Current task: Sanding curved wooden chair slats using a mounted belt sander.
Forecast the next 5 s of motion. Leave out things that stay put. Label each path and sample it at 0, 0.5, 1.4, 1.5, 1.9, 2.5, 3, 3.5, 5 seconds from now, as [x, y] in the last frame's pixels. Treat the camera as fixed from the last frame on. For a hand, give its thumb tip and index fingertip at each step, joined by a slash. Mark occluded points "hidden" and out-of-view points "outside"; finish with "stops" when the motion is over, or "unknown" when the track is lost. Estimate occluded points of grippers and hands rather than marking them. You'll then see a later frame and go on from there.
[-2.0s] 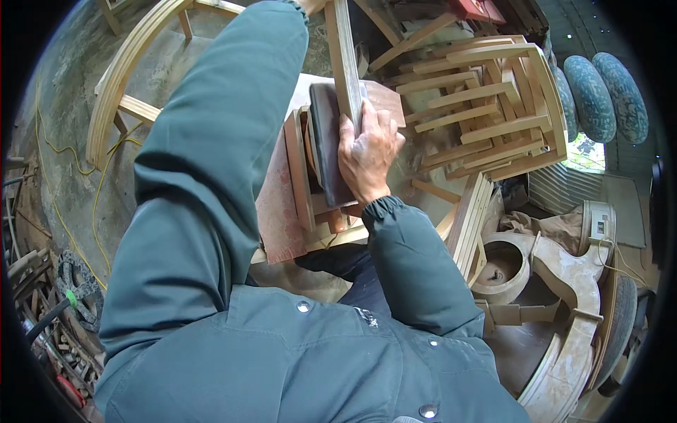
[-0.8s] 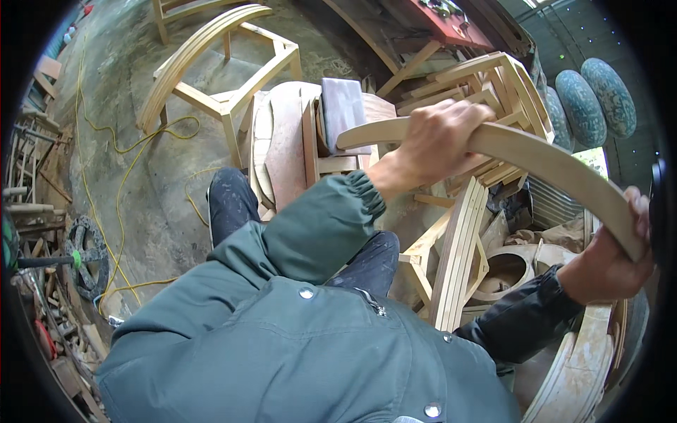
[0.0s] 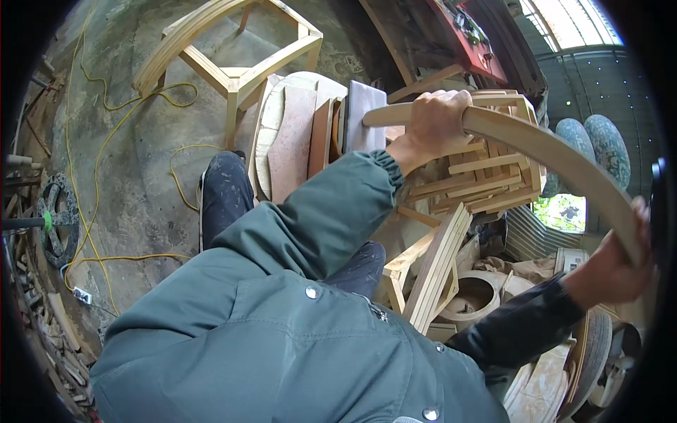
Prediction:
curved wooden chair slat: [534, 141] [540, 136] [436, 207] [431, 193] [450, 205] [422, 219] [402, 142] [412, 184] [403, 227]
left hand: [471, 125]/[468, 109] [468, 117]/[462, 105] [409, 132]/[415, 118] [395, 121]/[406, 107] [430, 138]/[440, 141] [407, 212]/[432, 184] [401, 193]/[400, 144] [416, 186]/[414, 155] [410, 234]/[413, 200]

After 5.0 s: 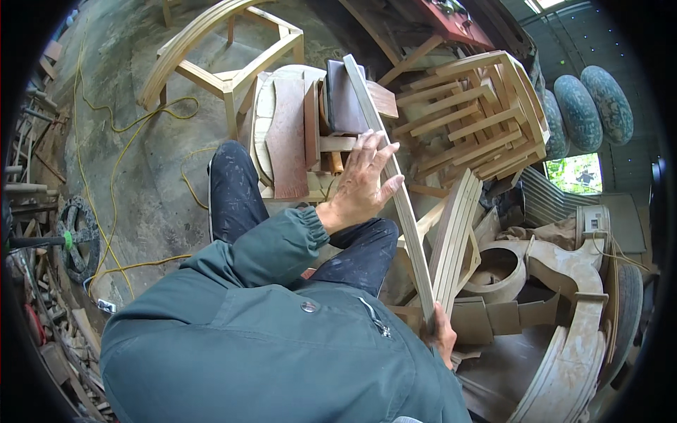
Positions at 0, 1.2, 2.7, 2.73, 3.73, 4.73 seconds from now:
curved wooden chair slat: [396, 180] [391, 146] [411, 114] [409, 111] [467, 199] [419, 127]
left hand: [400, 181]/[395, 147] [384, 135]/[381, 146] [351, 155]/[358, 157] [347, 156]/[353, 158] [430, 185]/[449, 155] [361, 149]/[358, 124]
right hand: [428, 325]/[439, 303] [443, 264]/[443, 236] [402, 110]/[414, 103] [396, 103]/[407, 95] [512, 272]/[532, 252] [419, 140]/[418, 122]

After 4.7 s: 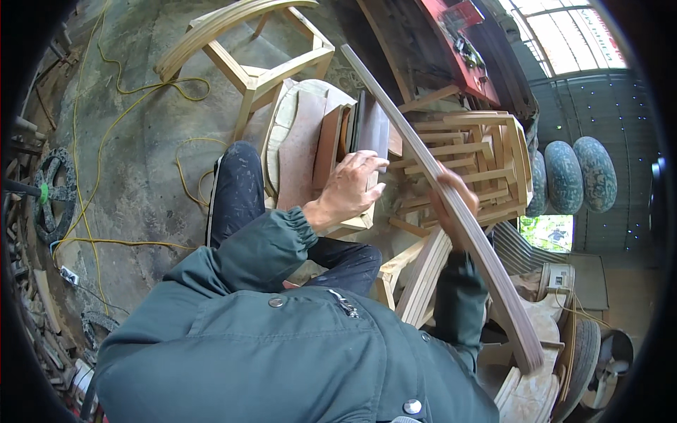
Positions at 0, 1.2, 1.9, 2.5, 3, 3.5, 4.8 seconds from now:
curved wooden chair slat: [439, 180] [401, 126] [404, 183] [403, 165] [399, 161] [417, 218] [403, 194]
left hand: [381, 187]/[385, 162] [430, 165]/[427, 174] [411, 299]/[408, 294] [330, 229]/[332, 227] [329, 224]/[329, 223] [354, 241]/[355, 239] [359, 208]/[363, 217]
right hand: [435, 191]/[440, 176] [397, 124]/[393, 109] [408, 239]/[414, 216] [393, 206]/[414, 179] [393, 171]/[411, 146] [399, 340]/[427, 319] [428, 311]/[430, 283]

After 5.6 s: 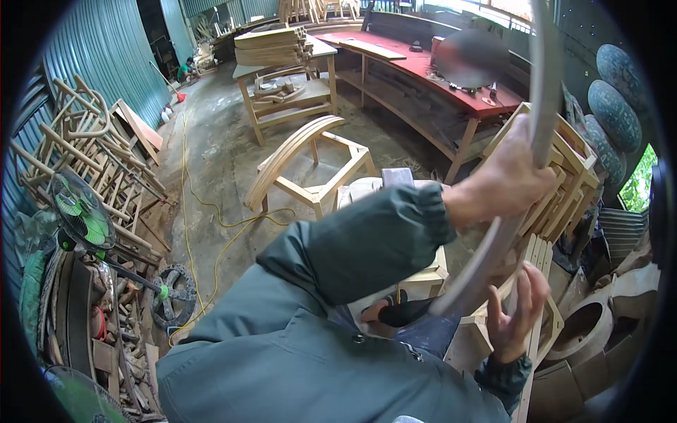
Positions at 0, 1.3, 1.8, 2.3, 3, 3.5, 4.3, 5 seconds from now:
curved wooden chair slat: [534, 159] [432, 210] [399, 167] [435, 253] [395, 162] [429, 222] [459, 234] [429, 211]
left hand: [547, 176]/[539, 143] [414, 251]/[418, 231] [378, 256]/[381, 245] [429, 252]/[426, 227] [365, 248]/[360, 231] [396, 252]/[395, 234] [440, 262]/[432, 244] [421, 238]/[414, 221]
right hand: [503, 289]/[529, 270] [463, 295]/[468, 274] [433, 204]/[433, 194] [473, 394]/[482, 366] [404, 188]/[402, 197] [439, 305]/[439, 308] [469, 354]/[467, 359] [447, 289]/[454, 279]

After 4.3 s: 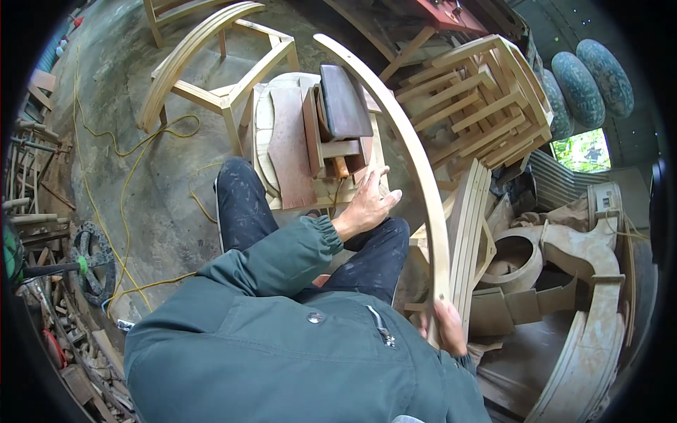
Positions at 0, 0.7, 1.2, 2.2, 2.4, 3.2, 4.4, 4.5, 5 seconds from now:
curved wooden chair slat: [418, 161] [382, 126] [374, 140] [372, 205] [363, 224] [354, 139] [362, 216] [367, 209] [381, 144]
left hand: [398, 194]/[384, 169] [379, 167]/[368, 142] [387, 184]/[374, 159] [372, 145]/[365, 111] [362, 162]/[359, 129] [342, 57]/[343, 36] [374, 211]/[372, 173] [374, 208]/[370, 170] [368, 106]/[357, 82]
right hand: [434, 301]/[430, 303] [404, 224]/[410, 212] [433, 267]/[440, 238] [422, 335]/[416, 323] [421, 346]/[415, 337] [402, 263]/[404, 239] [413, 346]/[423, 319] [418, 350]/[426, 324] [445, 276]/[453, 227]

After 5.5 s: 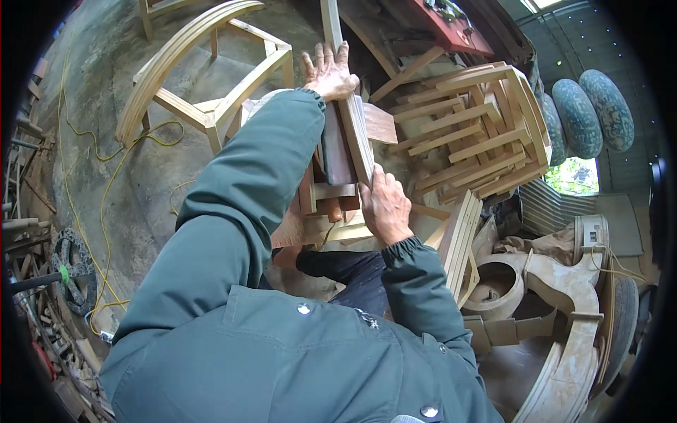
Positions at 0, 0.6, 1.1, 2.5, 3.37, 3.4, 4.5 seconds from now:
curved wooden chair slat: [342, 79] [331, 45] [356, 168] [376, 161] [446, 262] [446, 262] [397, 236]
left hand: [352, 76]/[340, 43] [341, 53]/[324, 20] [353, 111]/[340, 69] [368, 107]/[351, 70] [417, 210]/[431, 202] [417, 212]/[431, 204] [375, 192]/[390, 169]
right hand: [362, 187]/[377, 166] [338, 122]/[351, 115] [387, 317]/[398, 297] [416, 326]/[427, 292] [446, 411]/[458, 398] [449, 411]/[460, 399] [396, 368]/[410, 359]

